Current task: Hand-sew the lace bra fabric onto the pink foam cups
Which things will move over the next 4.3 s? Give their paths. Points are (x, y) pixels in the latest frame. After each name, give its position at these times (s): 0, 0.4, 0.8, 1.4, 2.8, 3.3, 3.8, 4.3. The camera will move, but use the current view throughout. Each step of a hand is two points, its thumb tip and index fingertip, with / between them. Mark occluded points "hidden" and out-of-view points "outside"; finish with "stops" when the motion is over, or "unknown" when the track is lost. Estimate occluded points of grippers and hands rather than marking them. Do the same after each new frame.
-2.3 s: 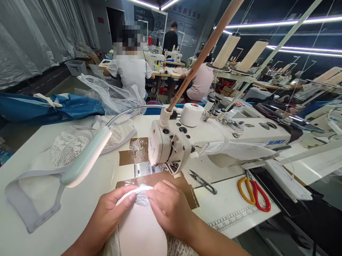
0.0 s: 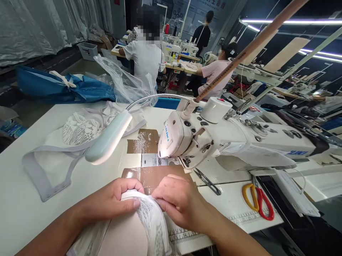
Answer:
white lace bra with pink foam cups: (134, 228) (136, 224) (137, 222) (139, 221) (144, 213) stops
left hand: (143, 202)/(144, 200) (144, 198)/(147, 191) (146, 199)/(147, 193) (149, 197)/(148, 193) (146, 184)/(145, 184) (148, 182)/(146, 184) (149, 182)/(147, 184) (149, 183)/(146, 191)
right hand: (158, 199)/(154, 203) (158, 197)/(155, 200) (164, 197)/(160, 202) (166, 196)/(161, 202) (162, 189)/(158, 193) (165, 185)/(161, 190) (160, 188)/(157, 192) (160, 184)/(160, 190)

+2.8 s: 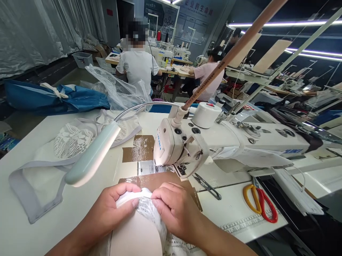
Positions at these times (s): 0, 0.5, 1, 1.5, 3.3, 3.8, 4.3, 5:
white lace bra with pink foam cups: (140, 228) (142, 227) (141, 228) (140, 229) (155, 199) (143, 213) (144, 235) (146, 239)
left hand: (141, 196)/(141, 195) (143, 194)/(141, 195) (144, 194)/(142, 195) (144, 195)/(142, 203) unknown
right hand: (158, 200)/(155, 204) (161, 195)/(158, 201) (156, 198)/(153, 203) (156, 195)/(156, 201) (158, 206)/(155, 197) (161, 188)/(160, 189) (165, 185)/(163, 187) (159, 192)/(160, 195)

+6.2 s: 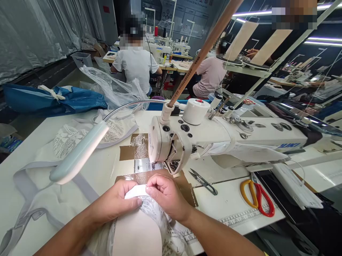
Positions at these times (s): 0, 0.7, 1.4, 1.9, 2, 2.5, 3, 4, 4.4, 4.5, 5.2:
white lace bra with pink foam cups: (139, 226) (141, 222) (142, 213) (141, 214) (140, 214) (134, 223) (136, 219) stops
left hand: (145, 199)/(139, 203) (145, 191)/(151, 191) (140, 184)/(146, 184) (142, 185)/(143, 194) (142, 186)/(142, 195) (141, 191)/(141, 202) (141, 191)/(142, 202) stops
right hand: (147, 189)/(148, 192) (152, 186)/(152, 191) (156, 189)/(150, 192) (159, 190)/(152, 193) (158, 188)/(152, 191) (155, 191)/(150, 196) stops

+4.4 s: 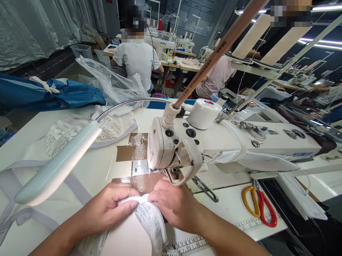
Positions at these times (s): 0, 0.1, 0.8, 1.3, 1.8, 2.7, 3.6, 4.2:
white lace bra with pink foam cups: (131, 230) (131, 230) (131, 230) (131, 231) (131, 231) (132, 231) (133, 232) (131, 239)
right hand: (156, 200)/(150, 205) (156, 200)/(150, 205) (155, 199)/(149, 205) (157, 201)/(150, 206) (155, 201)/(147, 206) (155, 202)/(148, 207) (153, 203)/(147, 208) (145, 201)/(147, 209)

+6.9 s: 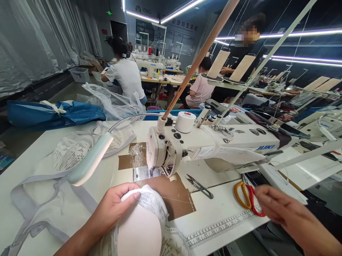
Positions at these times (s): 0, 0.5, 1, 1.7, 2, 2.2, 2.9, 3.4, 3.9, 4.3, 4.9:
white lace bra with pink foam cups: (141, 225) (144, 223) (143, 217) (143, 217) (142, 217) (142, 217) (152, 241) outside outside outside (156, 249)
hand-sewing needle with white thread: (253, 192) (166, 206) (151, 193) hidden hidden hidden hidden hidden hidden (159, 221) (164, 194)
left hand: (141, 191)/(143, 195) (142, 190)/(146, 188) (141, 189)/(147, 190) (142, 188)/(146, 191) (142, 188)/(146, 191) (142, 189)/(146, 189) (143, 220)/(150, 213) (146, 235)/(148, 227) (148, 242)/(150, 232) (145, 237)/(152, 232) (153, 207)/(154, 214)
right hand: (265, 192)/(269, 203) (173, 207)/(172, 214) (159, 197)/(153, 199) (161, 196)/(152, 198) (161, 196)/(153, 199) (160, 197)/(154, 201) (162, 223)/(157, 229) (161, 235)/(153, 239) (156, 233)/(154, 239) (159, 229)/(159, 219) (165, 194)/(169, 204)

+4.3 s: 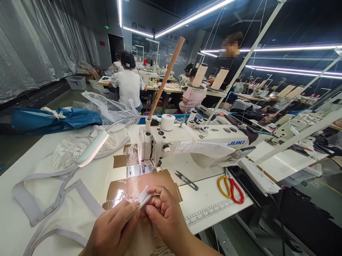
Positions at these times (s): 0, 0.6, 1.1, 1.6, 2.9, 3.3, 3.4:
white lace bra with pink foam cups: (142, 228) (143, 222) (139, 224) (122, 225) (120, 223) (125, 223) (130, 224)
hand-sewing needle with white thread: (146, 201) (151, 181) (154, 179) (180, 183) (223, 179) (198, 183) (191, 184)
left hand: (135, 214)/(140, 208) (142, 192)/(144, 198) (141, 193)/(140, 200) (133, 191)/(131, 199) (135, 193)/(133, 204) (135, 200)/(129, 207) (135, 200)/(127, 210)
right hand: (146, 205)/(146, 200) (152, 180)/(156, 189) (156, 173)/(156, 177) (189, 167)/(190, 169) (229, 167)/(233, 171) unknown

